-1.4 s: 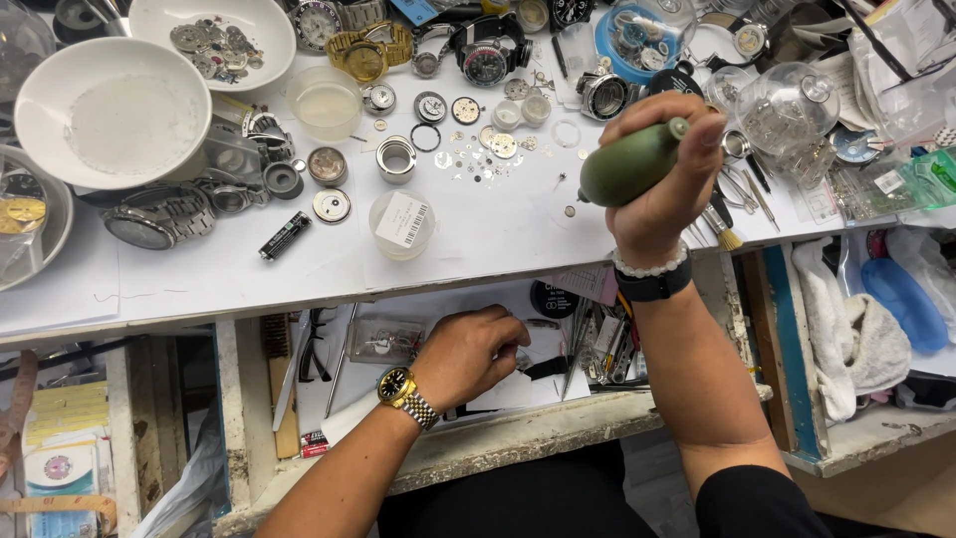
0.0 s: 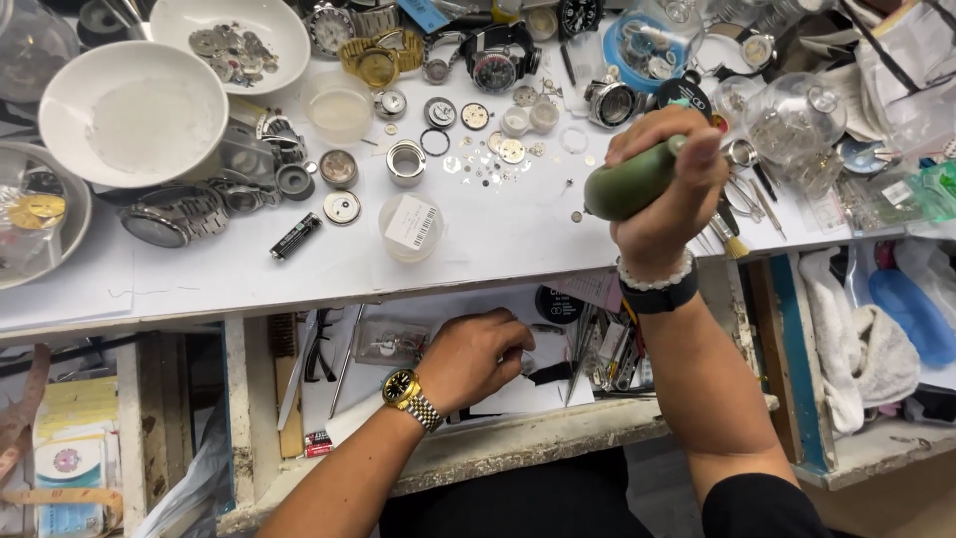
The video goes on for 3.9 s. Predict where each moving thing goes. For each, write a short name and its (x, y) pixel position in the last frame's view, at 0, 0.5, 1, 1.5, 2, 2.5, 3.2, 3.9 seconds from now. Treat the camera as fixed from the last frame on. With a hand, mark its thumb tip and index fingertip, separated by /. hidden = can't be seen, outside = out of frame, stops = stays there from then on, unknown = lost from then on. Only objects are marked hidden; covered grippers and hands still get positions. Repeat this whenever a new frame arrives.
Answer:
green rubber air blower: (635, 179) (661, 158) (640, 183) (652, 167) (647, 173) (669, 286) (677, 377) (677, 377)
left hand: (524, 359)/(526, 350) (521, 357)/(527, 350) (518, 361)/(527, 352) (517, 363)/(527, 353) (517, 357)/(524, 354) (526, 345)/(542, 318) (546, 356)/(553, 326) (542, 365)/(551, 350)
right hand: (711, 143)/(634, 158) (763, 137)/(669, 116) (712, 141)/(635, 160) (733, 139)/(651, 131) (747, 139)/(653, 140) (691, 279)/(650, 262) (552, 369)/(558, 348) (750, 240)/(758, 228)

